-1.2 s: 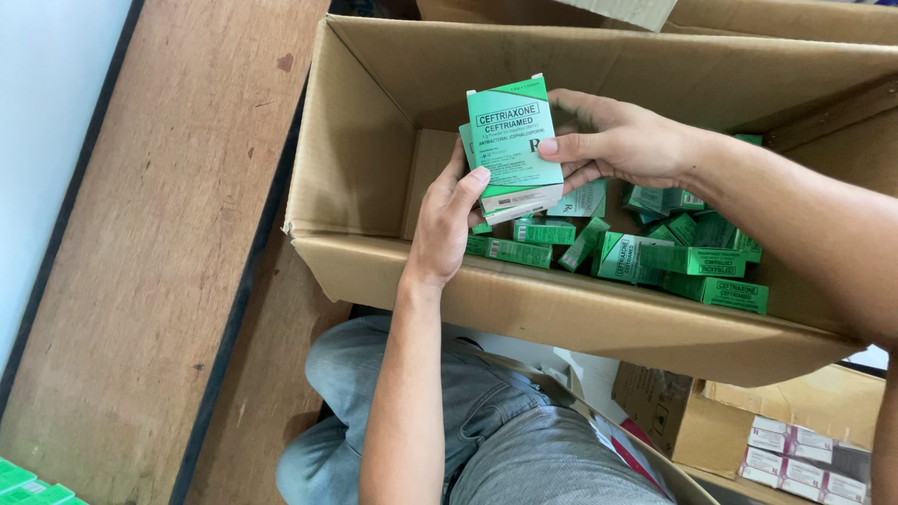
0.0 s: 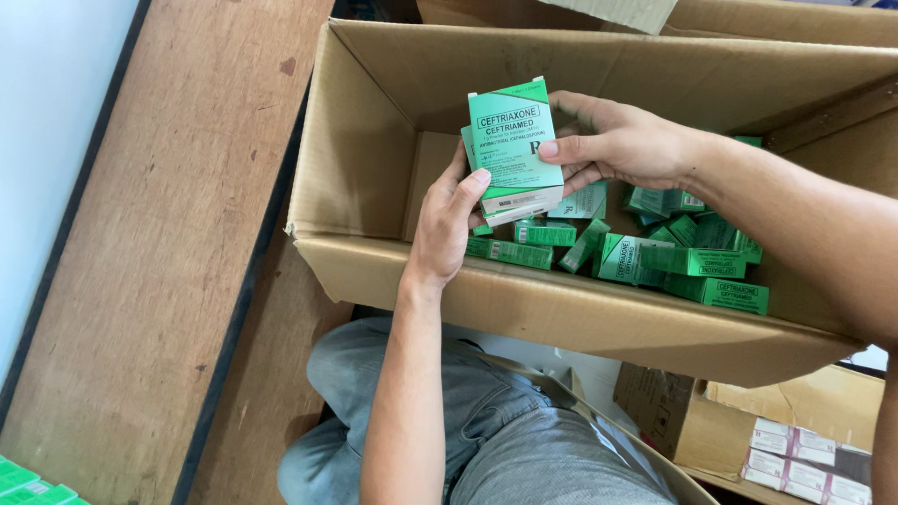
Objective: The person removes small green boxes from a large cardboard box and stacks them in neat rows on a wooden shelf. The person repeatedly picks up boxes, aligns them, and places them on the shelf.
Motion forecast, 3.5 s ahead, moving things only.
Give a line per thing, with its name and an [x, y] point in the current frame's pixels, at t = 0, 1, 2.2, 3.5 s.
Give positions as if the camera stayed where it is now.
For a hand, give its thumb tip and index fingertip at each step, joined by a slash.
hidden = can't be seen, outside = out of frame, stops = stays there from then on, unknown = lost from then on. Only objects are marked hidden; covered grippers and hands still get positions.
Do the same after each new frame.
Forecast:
bunch of green ceftriaxone boxes: [514, 149] [511, 150] [500, 172] [494, 185]
left hand: [480, 171]/[477, 131] [479, 173]/[477, 131] [503, 203]/[457, 134] [512, 227]/[458, 157]
right hand: [545, 148]/[525, 116] [543, 150]/[523, 116] [536, 214]/[506, 124] [534, 230]/[502, 136]

